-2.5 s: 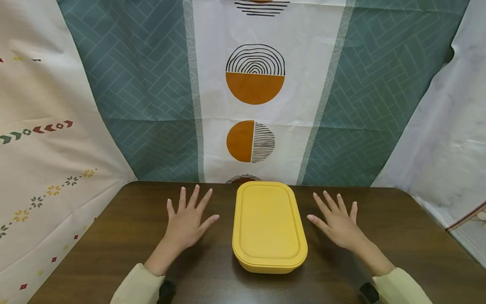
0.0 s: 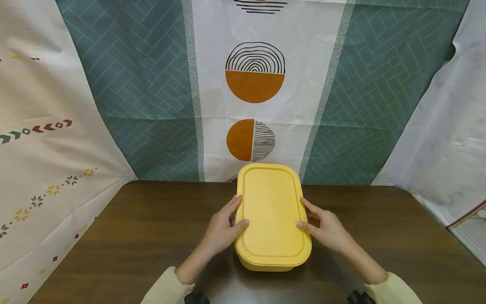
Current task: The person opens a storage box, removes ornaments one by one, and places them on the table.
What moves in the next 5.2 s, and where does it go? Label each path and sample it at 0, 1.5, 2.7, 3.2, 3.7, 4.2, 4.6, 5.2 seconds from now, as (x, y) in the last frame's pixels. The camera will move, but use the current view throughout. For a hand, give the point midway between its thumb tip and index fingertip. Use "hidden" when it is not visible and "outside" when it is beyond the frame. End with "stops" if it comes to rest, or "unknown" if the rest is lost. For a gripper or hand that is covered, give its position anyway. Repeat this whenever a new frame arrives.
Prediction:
yellow box lid: (272, 214) (357, 224) (355, 236) (352, 235) stops
left hand: (242, 209) (330, 216) (327, 233) unknown
right hand: (297, 211) (377, 219) (374, 229) (371, 227) (369, 228) (360, 223) (334, 219) (299, 220)

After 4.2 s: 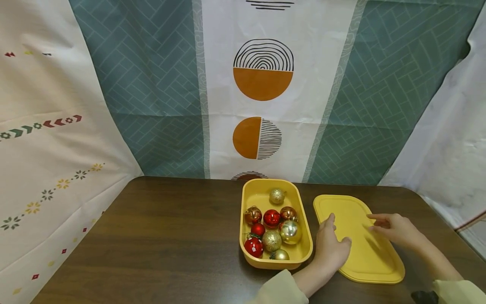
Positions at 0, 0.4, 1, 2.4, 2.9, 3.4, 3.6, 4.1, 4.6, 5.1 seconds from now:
gold glitter ball ornament: (272, 241) (272, 241) hidden (273, 240) (268, 230) (244, 209) (230, 204) (209, 199) stops
left hand: (340, 226) (328, 224) (282, 225) (274, 241) (269, 229) (242, 208) (227, 203) (204, 197) (200, 198) (199, 196)
right hand: (367, 224) (340, 219) (305, 219) (298, 222) stops

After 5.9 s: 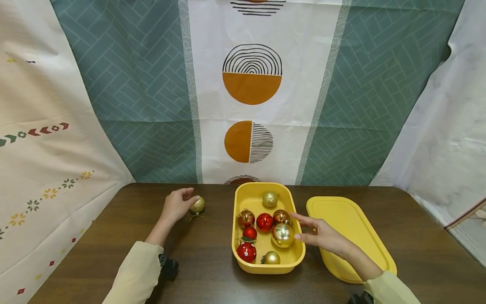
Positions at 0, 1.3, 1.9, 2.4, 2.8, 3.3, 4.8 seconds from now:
large shiny gold ball ornament: (283, 236) (283, 236) (283, 235) (283, 235) (280, 233) (256, 217) (180, 209)
left hand: (194, 193) (279, 226) (283, 232) (282, 232) (280, 232) (253, 215) (173, 208)

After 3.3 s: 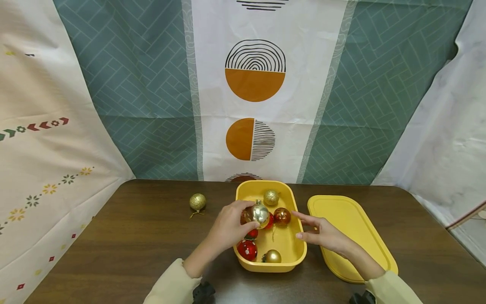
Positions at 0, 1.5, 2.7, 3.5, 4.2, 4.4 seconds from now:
large shiny gold ball ornament: (257, 216) (181, 207) (181, 208) (180, 203) stops
left hand: (255, 214) (174, 205) (175, 208) (180, 202) (230, 220) (240, 226)

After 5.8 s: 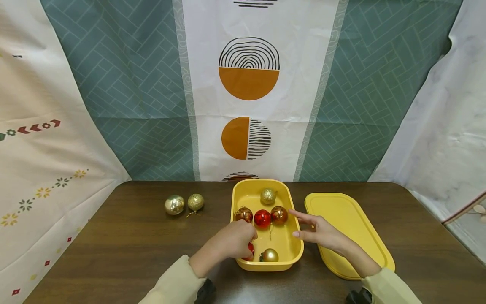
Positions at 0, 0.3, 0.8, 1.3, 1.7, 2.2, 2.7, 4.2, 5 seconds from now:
large shiny red ball ornament: (246, 251) (247, 252) (251, 249) (247, 237) (232, 224) (196, 218) (178, 223) (172, 225) (159, 229)
left hand: (244, 249) (244, 249) (250, 255) (251, 236) (233, 223) (196, 216) (178, 220) (173, 223) (199, 217)

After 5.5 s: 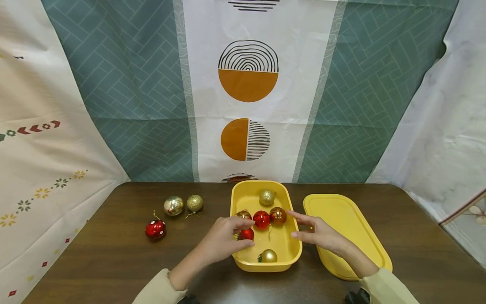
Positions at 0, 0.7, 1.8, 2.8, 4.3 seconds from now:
small matte gold ball ornament: (269, 257) (269, 257) (266, 252) (218, 225) (195, 220)
left hand: (252, 234) (267, 257) (266, 254) (217, 224) (193, 218)

